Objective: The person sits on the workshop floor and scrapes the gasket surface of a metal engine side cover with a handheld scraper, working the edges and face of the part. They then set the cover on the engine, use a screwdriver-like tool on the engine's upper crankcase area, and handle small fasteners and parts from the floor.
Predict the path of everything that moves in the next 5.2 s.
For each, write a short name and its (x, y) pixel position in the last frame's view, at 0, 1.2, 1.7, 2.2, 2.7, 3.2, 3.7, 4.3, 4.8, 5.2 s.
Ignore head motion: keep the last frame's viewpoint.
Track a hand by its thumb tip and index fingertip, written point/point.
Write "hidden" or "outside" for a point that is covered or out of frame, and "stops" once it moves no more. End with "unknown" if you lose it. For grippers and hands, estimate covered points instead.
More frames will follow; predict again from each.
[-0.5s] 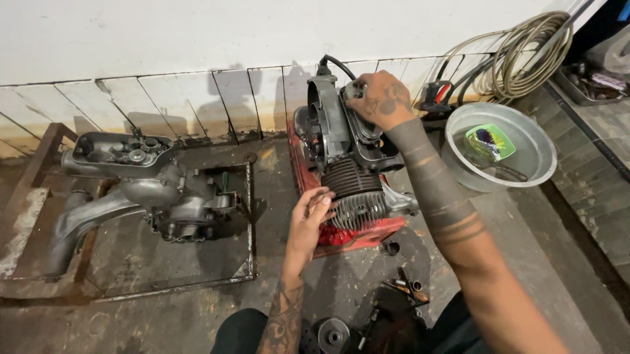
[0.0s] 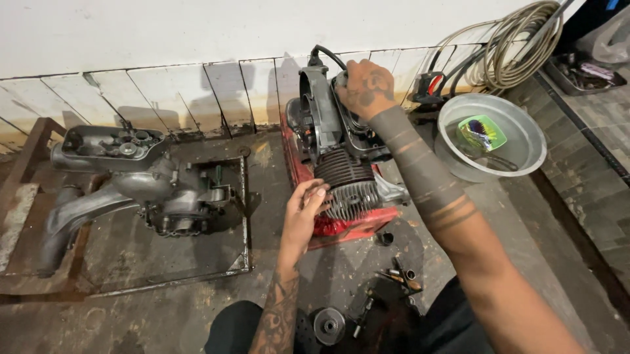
left hand: (321, 193)/(323, 181) (349, 246)/(347, 234) outside outside outside outside outside outside outside outside
right hand: (342, 84)/(354, 80) (383, 284)/(382, 270) (414, 296)/(401, 295) (403, 308)/(386, 305) (383, 301)/(369, 299) (382, 299)/(369, 299) (381, 297)/(366, 299) (375, 297)/(362, 298) stops

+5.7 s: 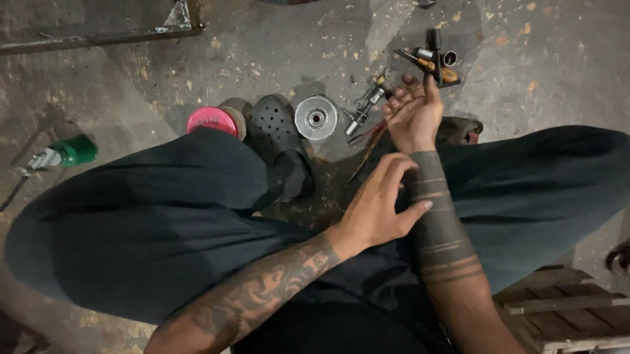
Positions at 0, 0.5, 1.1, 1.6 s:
left hand: (427, 206)/(417, 166) (429, 212)/(418, 171) (416, 194)/(400, 153) (374, 25)/outside
right hand: (434, 74)/(408, 77) (433, 75)/(407, 78) (424, 74)/(401, 79) (404, 69)/(399, 76)

